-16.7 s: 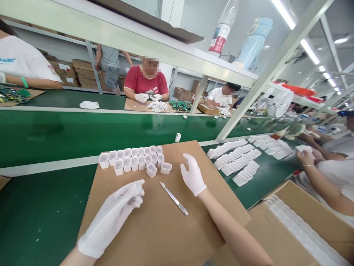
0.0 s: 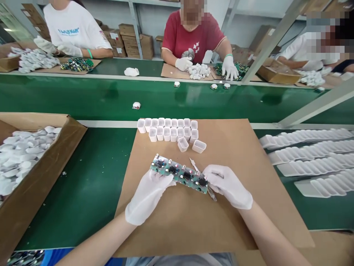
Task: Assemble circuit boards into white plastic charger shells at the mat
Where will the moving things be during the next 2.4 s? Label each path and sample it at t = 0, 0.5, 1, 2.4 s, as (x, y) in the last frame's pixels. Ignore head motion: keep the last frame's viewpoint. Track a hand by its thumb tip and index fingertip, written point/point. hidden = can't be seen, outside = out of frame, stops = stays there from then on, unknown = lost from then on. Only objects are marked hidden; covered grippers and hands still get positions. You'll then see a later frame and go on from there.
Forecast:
left hand: (173, 173)/(172, 170) (166, 170)/(171, 173) (165, 171)/(169, 175) (163, 164)/(163, 169)
right hand: (203, 173)/(207, 183) (209, 166)/(210, 179) (207, 167)/(214, 183) (205, 161)/(205, 168)

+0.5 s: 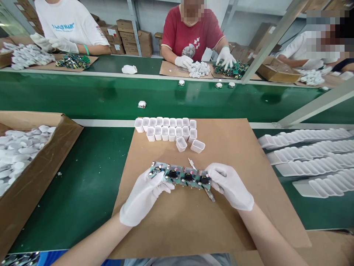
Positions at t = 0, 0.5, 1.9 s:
green circuit board strip: (180, 176) (179, 176) (172, 171)
left hand: (164, 171)/(169, 174) (162, 173)/(167, 176) (161, 165)/(160, 170)
right hand: (207, 167)/(209, 180) (205, 168)/(212, 185) (204, 162)/(204, 169)

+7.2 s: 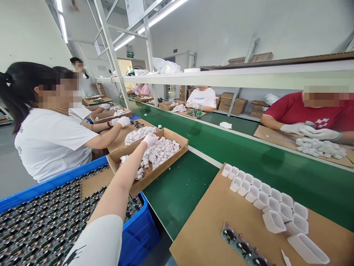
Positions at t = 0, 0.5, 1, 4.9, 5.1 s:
green circuit board strip: (245, 248) (245, 248) hidden (258, 264) (250, 254)
handful of white plastic caps: hidden (224, 188) outside outside outside

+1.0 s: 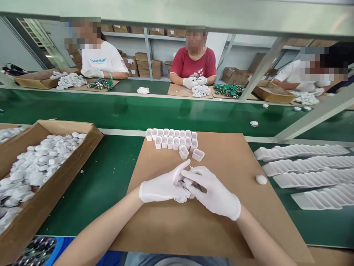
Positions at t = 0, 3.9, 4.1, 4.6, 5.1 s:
green circuit board strip: hidden (187, 184) (183, 182) (179, 181) (181, 188)
handful of white plastic caps: (184, 188) (178, 212) stops
left hand: (190, 198)/(198, 166) (168, 191)/(166, 186) (165, 180)/(165, 181) (163, 179)/(166, 182) (174, 186)/(176, 162)
right hand: (191, 184)/(182, 187) (207, 165)/(203, 165) (214, 160)/(208, 158) (206, 169)/(199, 168) (192, 186)/(187, 186)

